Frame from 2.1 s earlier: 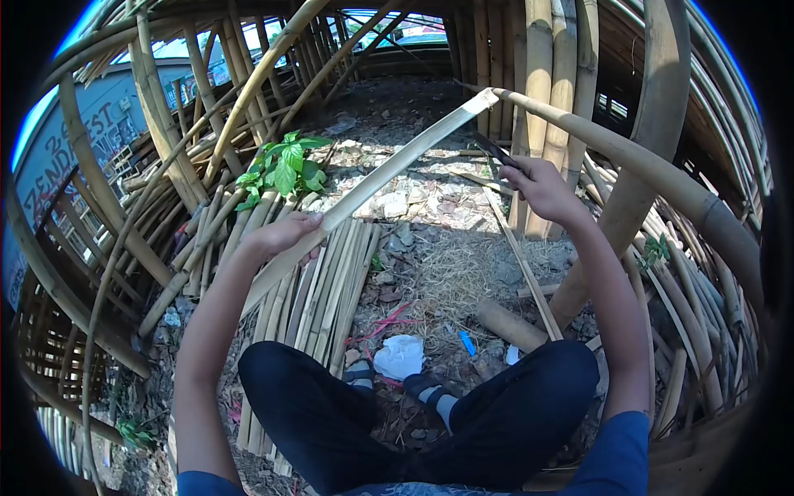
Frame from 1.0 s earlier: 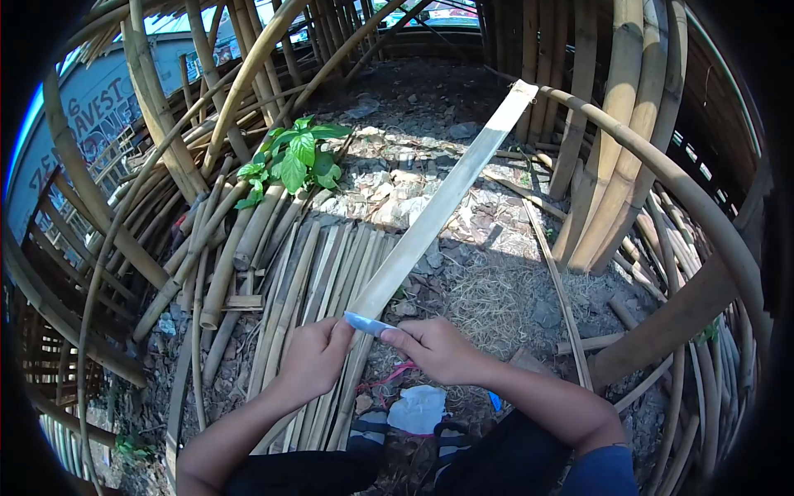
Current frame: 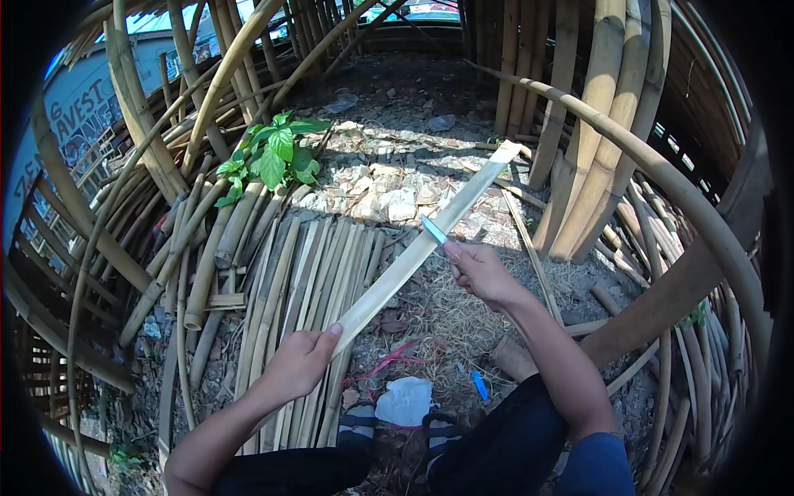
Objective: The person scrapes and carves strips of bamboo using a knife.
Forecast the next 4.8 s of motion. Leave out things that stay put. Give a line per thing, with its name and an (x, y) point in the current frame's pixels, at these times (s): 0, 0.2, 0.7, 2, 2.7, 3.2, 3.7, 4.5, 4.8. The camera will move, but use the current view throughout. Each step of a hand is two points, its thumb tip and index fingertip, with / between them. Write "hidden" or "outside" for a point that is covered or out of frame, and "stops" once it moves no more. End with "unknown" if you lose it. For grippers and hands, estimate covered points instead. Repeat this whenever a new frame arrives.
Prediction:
long pale bamboo strip: (391, 280) (392, 275) (390, 277) (396, 281) (393, 256) (405, 269) (413, 282) (393, 287) (391, 293)
knife with green handle: (448, 244) (391, 321) (406, 299) (470, 244) (441, 260) (480, 234) (527, 206) (425, 281) (445, 273)
left hand: (336, 325)/(325, 363) (337, 319)/(326, 360) (343, 328)/(326, 367) (350, 349)/(323, 379) (350, 349)/(338, 343) (350, 353)/(325, 360) (346, 368)/(314, 371) (349, 361)/(325, 370) (347, 364)/(324, 376)
right hand: (445, 243)/(452, 274) (391, 317)/(405, 342) (404, 297)/(416, 325) (472, 237)/(471, 264) (442, 262)/(455, 289) (475, 237)/(488, 260) (525, 208)/(531, 241) (418, 286)/(442, 297) (436, 272)/(454, 294)

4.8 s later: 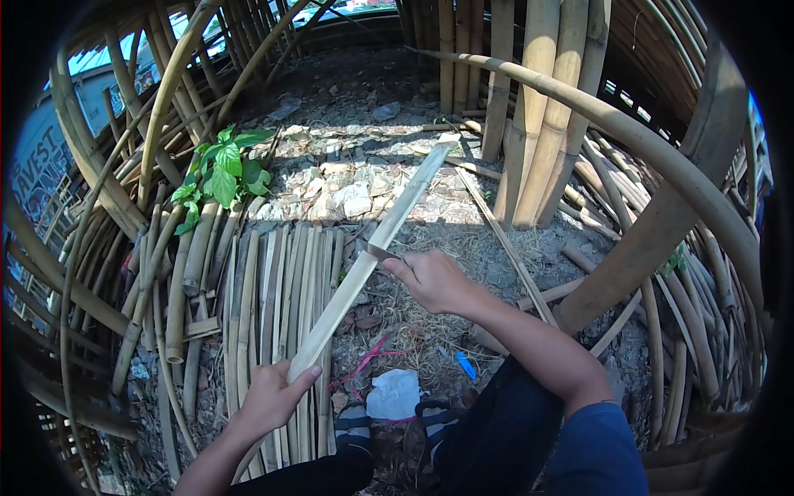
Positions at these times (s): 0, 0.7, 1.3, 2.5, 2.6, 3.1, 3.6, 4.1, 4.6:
long pale bamboo strip: (347, 290) (344, 284) (363, 291) (363, 305) (362, 308) (350, 296) (342, 285) (348, 298) (346, 299)
knife with green handle: (397, 260) (396, 253) (461, 193) (458, 200) (462, 201) (480, 194) (445, 205) (455, 199) (485, 192)
left hand: (316, 370)/(299, 385) (314, 364)/(299, 381) (323, 374)/(308, 389) (323, 375)/(308, 402) (323, 377)/(306, 404) (313, 369)/(299, 398) (314, 372)/(292, 372) (317, 379)/(292, 376) (308, 374)/(279, 382)
right hand: (386, 262)/(412, 281) (389, 251)/(419, 264) (454, 195)/(470, 226) (457, 194)/(473, 217) (457, 203)/(474, 222) (473, 191)/(477, 208) (442, 211)/(451, 206) (457, 202)/(470, 210) (481, 192)/(492, 201)

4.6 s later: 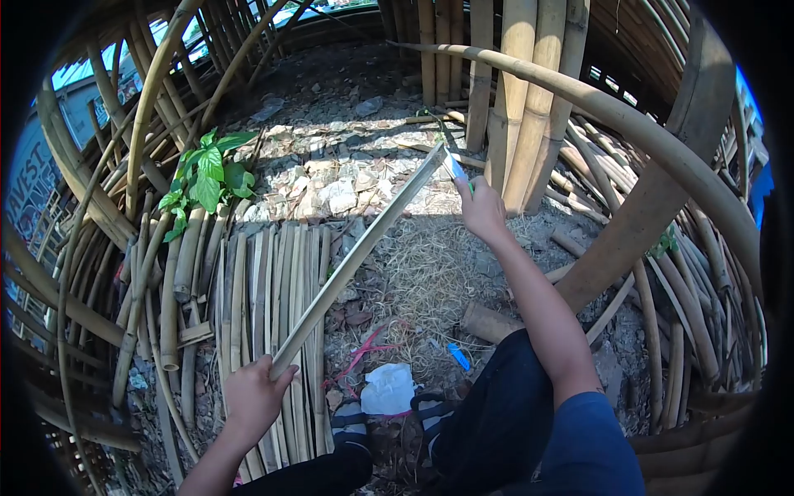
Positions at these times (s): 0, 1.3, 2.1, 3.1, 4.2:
long pale bamboo strip: (329, 295) (303, 287) (337, 318) (329, 314) (330, 312)
knife with green handle: (465, 180) (475, 190) (321, 361) (332, 341) (330, 345)
left hand: (295, 372)/(268, 381) (266, 357)/(256, 368) (307, 359)/(308, 365) (302, 355)/(297, 361) (297, 368)/(292, 356)
right hand: (461, 180)/(473, 189) (475, 193)/(484, 208) (320, 354)/(335, 386) (328, 335)/(348, 364) (329, 340)/(354, 372)

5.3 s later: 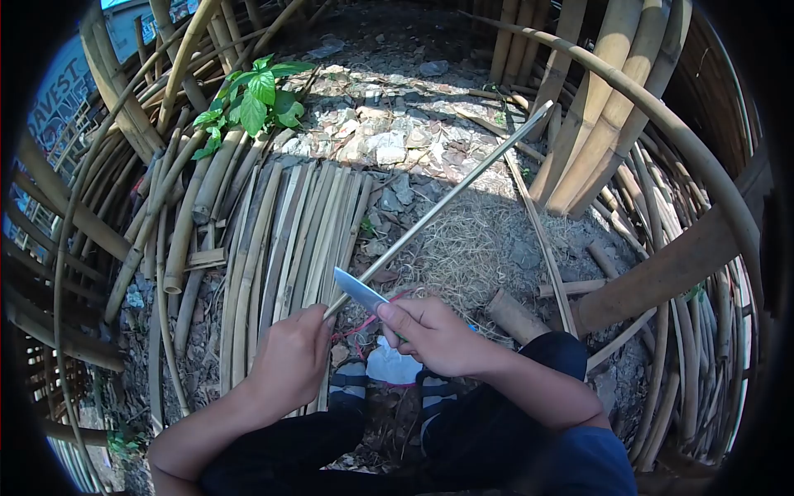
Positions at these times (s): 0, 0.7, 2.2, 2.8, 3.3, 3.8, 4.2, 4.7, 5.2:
long pale bamboo strip: (385, 259) (386, 270) (398, 241) (417, 196) (412, 262) (425, 285) stops
knife with green handle: (383, 309) (437, 247) (509, 223) (518, 222) (480, 270) (490, 252) (484, 260) (498, 251) (473, 273)
left hand: (324, 323)/(325, 321) (326, 332)/(316, 340) (307, 336)/(301, 336) (337, 329)/(339, 332) (348, 330)/(347, 346) (347, 353)/(334, 361) (346, 355)/(333, 365) (338, 352)/(322, 361) (336, 349)/(319, 358)
right hand: (383, 305)/(394, 344) (441, 242)/(447, 284) (505, 217)/(495, 241) (516, 208)/(494, 220) (484, 270)/(461, 290) (493, 252)/(486, 287) (484, 261)/(480, 294) (499, 252)/(496, 288) (476, 274)/(477, 308)

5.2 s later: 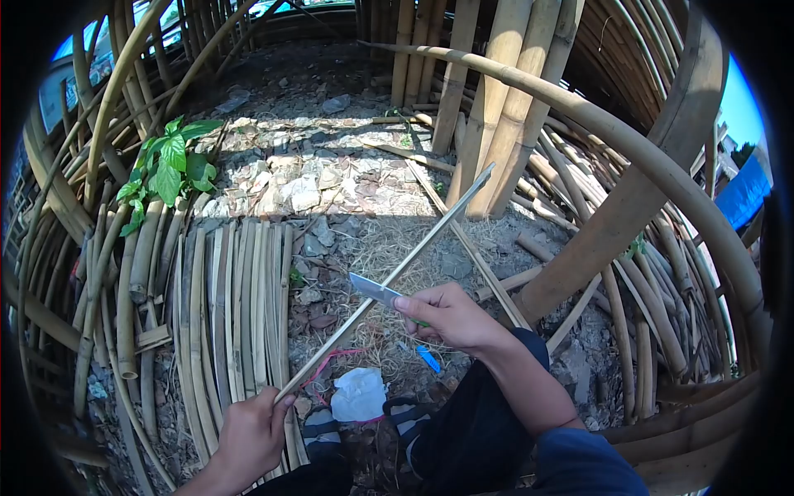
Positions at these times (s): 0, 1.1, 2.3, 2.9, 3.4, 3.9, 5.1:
long pale bamboo strip: (354, 320) (348, 315) (341, 319) (340, 317) (349, 313) (337, 318) (354, 315)
knife with green handle: (396, 300) (360, 337) (373, 318) (405, 286) (428, 259) (442, 220) (441, 244)
left hand: (289, 401)/(276, 414) (266, 403)/(263, 401) (276, 402)/(267, 408) (268, 400)/(259, 412) (271, 404)/(264, 413) (271, 404)/(261, 418) (288, 404)/(276, 425)
right hand: (398, 300)/(409, 331) (361, 340)/(376, 369) (373, 321)/(381, 348) (407, 285)/(419, 322) (431, 256)/(442, 293) (440, 220)/(451, 252) (444, 233)/(457, 263)

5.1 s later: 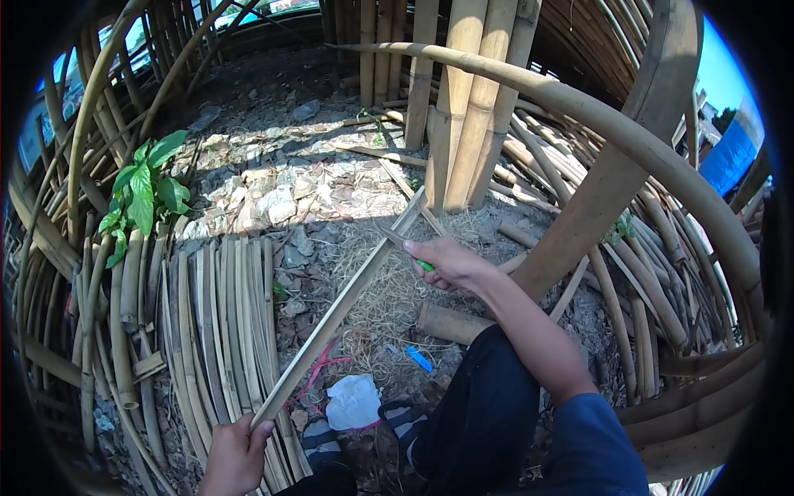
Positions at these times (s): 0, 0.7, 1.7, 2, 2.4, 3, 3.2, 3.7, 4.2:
long pale bamboo strip: (325, 330) (327, 336) (331, 331) (328, 333) (295, 340) (294, 342) (302, 332) (319, 331) (316, 325)
knife with green handle: (408, 247) (414, 240) (413, 245) (416, 239) (450, 209) (338, 307) (327, 356) (329, 369) (334, 363)
left hand: (270, 423)/(262, 444) (273, 423)/(268, 444) (275, 424)/(276, 445) (272, 425)/(273, 444) (271, 395)/(274, 417) (279, 361)/(288, 383) (286, 358)/(299, 372) (293, 369)/(310, 387) (285, 368)/(302, 389)
right hand: (411, 235)/(427, 265) (415, 230)/(432, 262) (412, 233)/(428, 264) (414, 233)/(429, 260) (442, 199)/(442, 225) (341, 319)/(349, 326) (329, 365)/(343, 362) (320, 380)/(344, 372) (324, 373)/(349, 366)

